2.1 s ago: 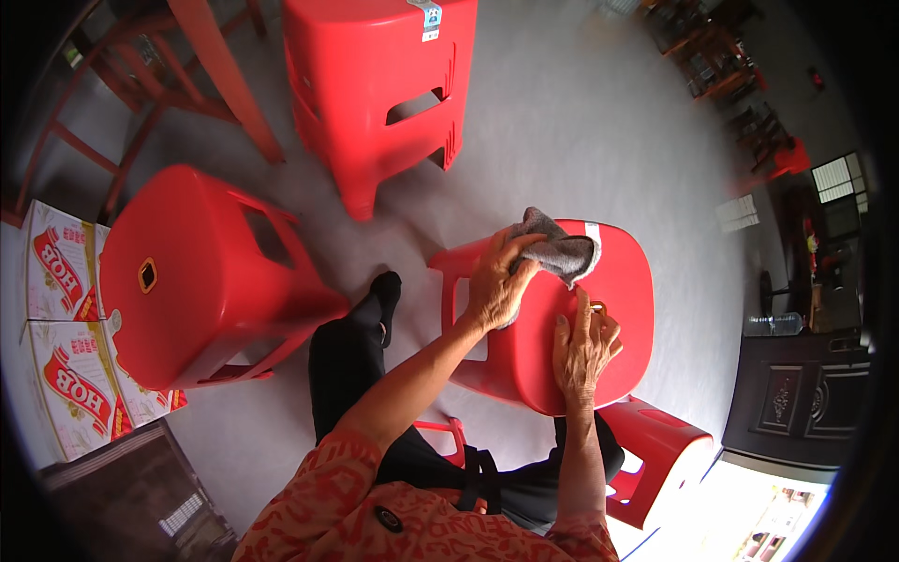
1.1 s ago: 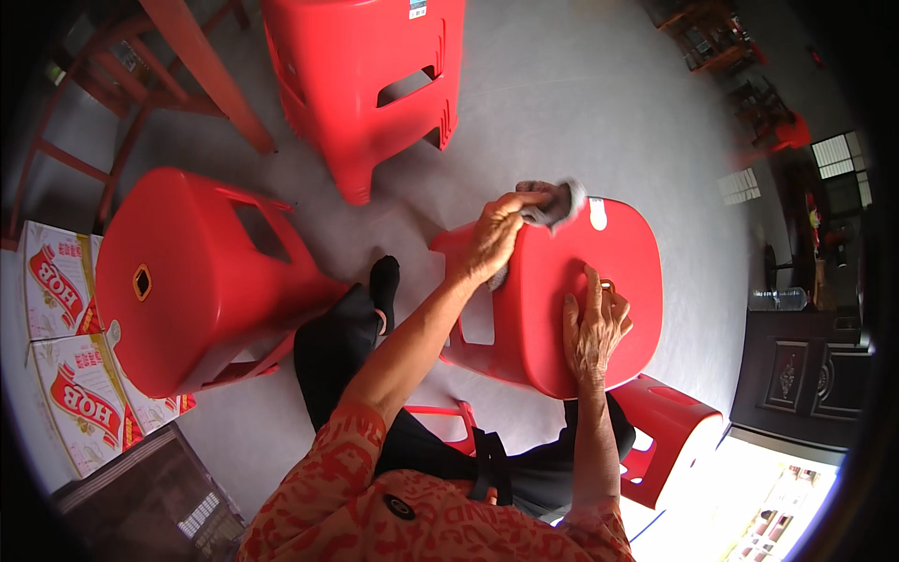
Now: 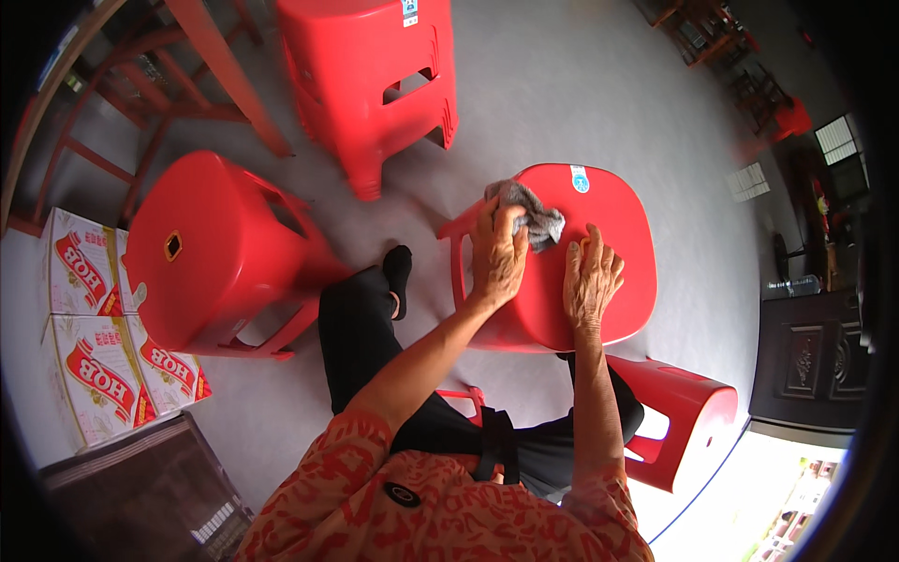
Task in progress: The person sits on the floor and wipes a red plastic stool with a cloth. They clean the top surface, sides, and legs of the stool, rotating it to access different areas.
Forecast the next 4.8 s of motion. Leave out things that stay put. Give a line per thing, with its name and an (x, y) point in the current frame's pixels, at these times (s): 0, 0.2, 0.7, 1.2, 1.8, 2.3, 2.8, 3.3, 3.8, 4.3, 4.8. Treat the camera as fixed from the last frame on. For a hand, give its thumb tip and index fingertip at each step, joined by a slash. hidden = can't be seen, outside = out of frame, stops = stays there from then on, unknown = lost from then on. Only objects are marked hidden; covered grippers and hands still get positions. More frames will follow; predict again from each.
gray cleaning cloth: (527, 215) (528, 272) (495, 298) (485, 305) (550, 298) (611, 277) (598, 302) (625, 306) (613, 306) (581, 298) (551, 310)
red plastic stool: (558, 260) (555, 258) (555, 259) (561, 260) (592, 271) (580, 267) (586, 275) (588, 271) (583, 270) (547, 278) (504, 269)
left hand: (523, 232)/(519, 210) (525, 293)/(518, 274) (494, 295)/(487, 282) (483, 293)/(479, 287) (505, 270)/(555, 267) (562, 319)/(574, 268) (561, 295)/(570, 251) (575, 291)/(588, 245) (580, 273)/(589, 225) (501, 265)/(505, 212) (428, 274)/(414, 206)
right hand: (572, 247)/(591, 227) (570, 244)/(589, 225) (574, 247)/(587, 228) (569, 249)/(585, 234) (536, 309)/(565, 261) (625, 280)/(634, 262) (598, 308)/(618, 298) (625, 301)/(645, 297) (620, 312)/(624, 299) (566, 315)/(591, 299) (552, 319)/(562, 309)

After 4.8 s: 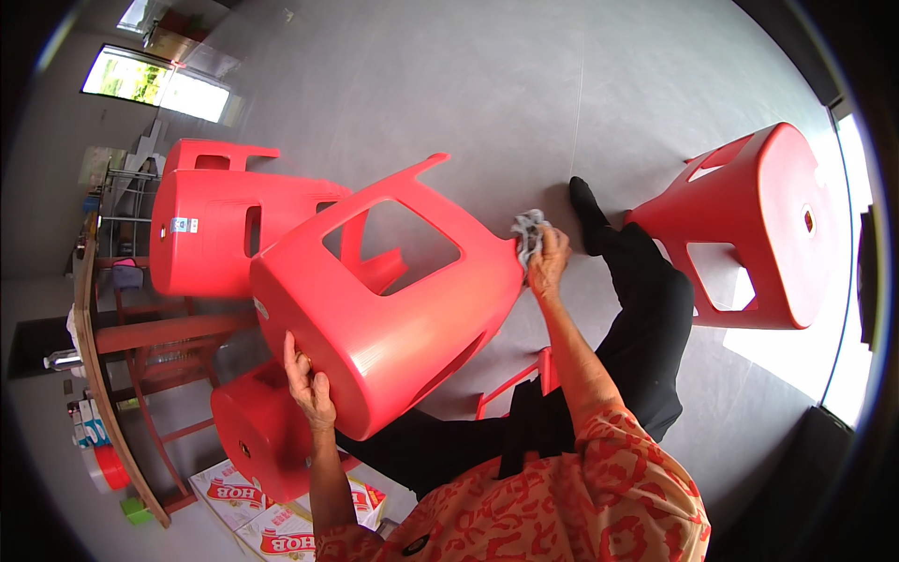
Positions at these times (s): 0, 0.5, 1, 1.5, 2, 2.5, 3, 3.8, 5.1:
gray cleaning cloth: (528, 236) (480, 242) (429, 213) (432, 200) (440, 262) (521, 245) (461, 335) (406, 350) (453, 310)
red plastic stool: (382, 302) (385, 304) (377, 305) (364, 316) (379, 312) (384, 302) (379, 286) (365, 291) (378, 313)
left hand: (323, 371)/(287, 334) (322, 367)/(286, 330) (334, 386)/(295, 344) (345, 381)/(302, 343) (344, 354)/(298, 319) (329, 353)/(291, 319) (323, 321)/(286, 296) (344, 317)/(298, 292) (310, 376)/(319, 361)
right hand: (536, 243)/(537, 225) (467, 270)/(480, 248) (431, 237)/(420, 219) (452, 225)/(433, 219) (439, 301)/(433, 264) (506, 260)/(530, 242) (451, 326)/(465, 322) (421, 390)/(393, 361) (427, 320)/(421, 274)

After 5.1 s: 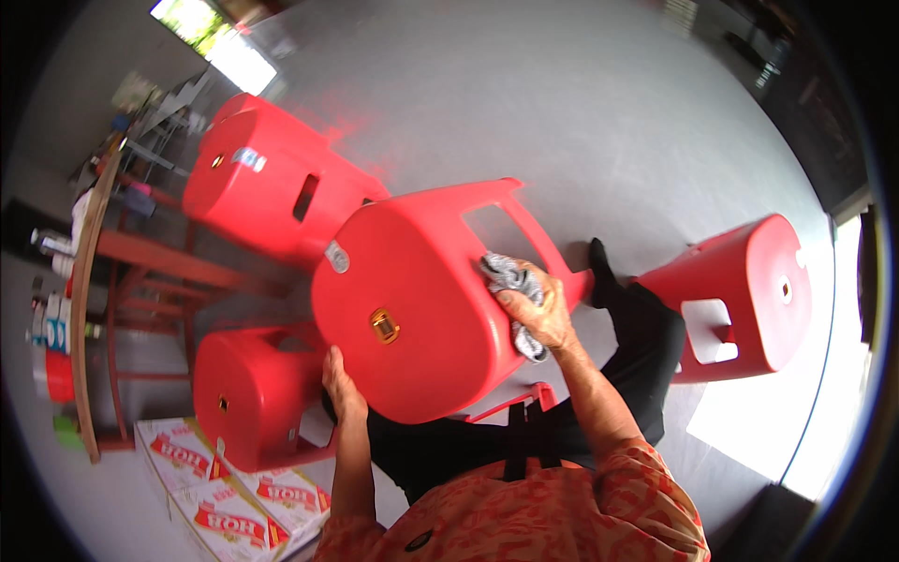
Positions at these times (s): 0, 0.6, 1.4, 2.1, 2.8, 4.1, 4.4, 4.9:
gray cleaning cloth: (515, 295) (499, 393) (749, 488) (806, 400) (790, 375) (761, 241) (708, 262) (328, 331)
red plastic stool: (435, 292) (462, 250) (691, 238) (750, 235) (726, 276) stops
left hand: (330, 346)/(337, 339) (319, 338)/(350, 297) (616, 150)/(658, 154) (768, 156)/(777, 176) (752, 229)/(746, 221) (398, 308)/(398, 304) (295, 365)/(288, 359) (236, 453)/(244, 450)
right hand: (495, 297)/(493, 263) (484, 419)/(511, 331) (738, 473)/(786, 462) (813, 390)/(813, 377) (787, 368)/(791, 364) (756, 247)/(751, 233) (705, 248)/(698, 235) (317, 304)/(316, 312)

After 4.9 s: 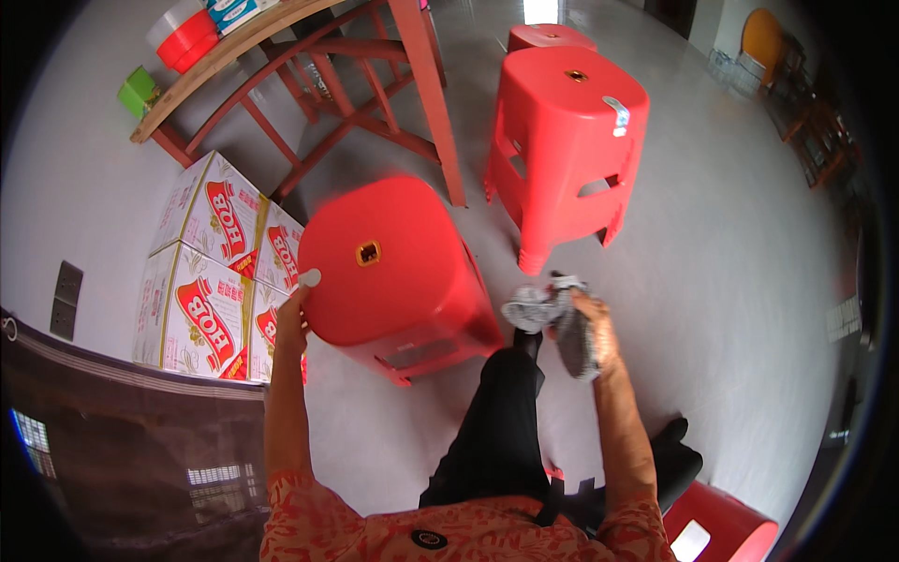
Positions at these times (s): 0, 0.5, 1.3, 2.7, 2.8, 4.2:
gray cleaning cloth: (556, 318) (484, 262) (522, 215) (711, 470) (709, 471) (720, 407)
red plastic stool: (393, 277) (386, 282) (370, 237) (671, 386) (667, 388) (654, 389)
left hand: (304, 288)/(308, 289) (307, 297)/(319, 296) (237, 244)/(258, 226) (662, 343)/(660, 338) (657, 346)/(655, 341) (644, 441)/(673, 401)
right hand: (577, 292)/(561, 291) (473, 230)/(466, 241) (517, 184)/(499, 176) (731, 460)/(721, 457) (728, 460)/(718, 457) (697, 425)/(720, 407)

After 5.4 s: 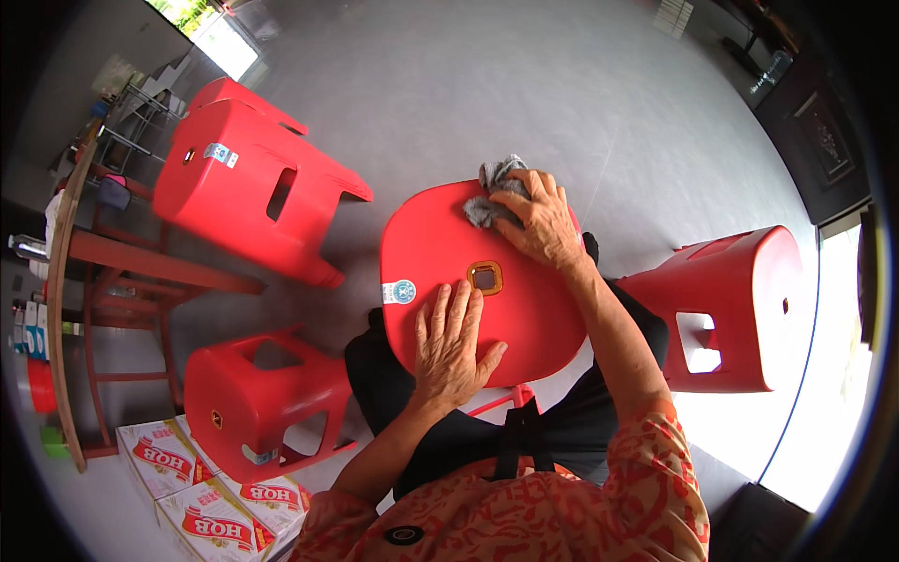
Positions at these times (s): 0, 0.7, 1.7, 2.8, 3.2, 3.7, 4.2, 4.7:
gray cleaning cloth: (496, 194) (500, 314) (557, 296) (569, 326) (576, 305) (541, 261) (445, 207) (437, 310)
right hand: (504, 224)/(496, 196) (504, 342)/(500, 316) (551, 317)/(566, 289) (571, 330)/(585, 308) (584, 308)/(579, 291) (543, 292)/(540, 251) (455, 232)/(444, 198) (458, 339)/(431, 313)

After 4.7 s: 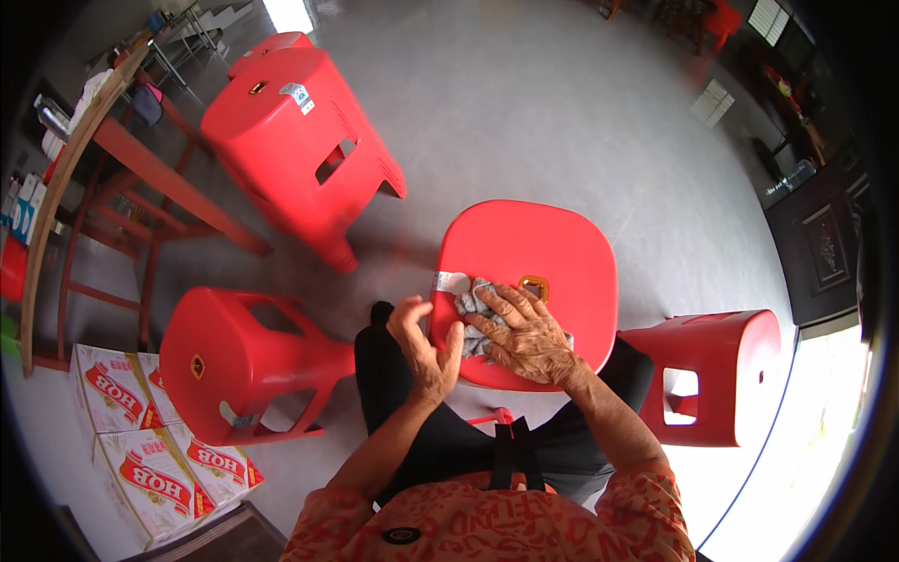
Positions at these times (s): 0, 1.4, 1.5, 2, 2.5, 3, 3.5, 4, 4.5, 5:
gray cleaning cloth: (478, 312) (427, 286) (428, 267) (438, 242) (428, 341) (482, 220) (462, 327) (421, 289) (521, 199) (513, 317)
left hand: (468, 331)/(433, 304) (439, 297)/(447, 288) (436, 293)/(449, 296) (436, 290)/(454, 292) (425, 297)/(442, 296) (432, 297)/(441, 303) (437, 292)/(448, 295) (448, 307)/(443, 287) (437, 297)/(450, 296) (439, 294)/(444, 300)
right hand: (490, 344)/(473, 314) (431, 304)/(423, 283) (430, 279)/(426, 259) (439, 258)/(437, 236) (441, 370)/(424, 345) (479, 245)/(481, 214) (467, 357)/(458, 322) (424, 313)/(414, 288) (520, 216)/(528, 191) (519, 348)/(513, 313)

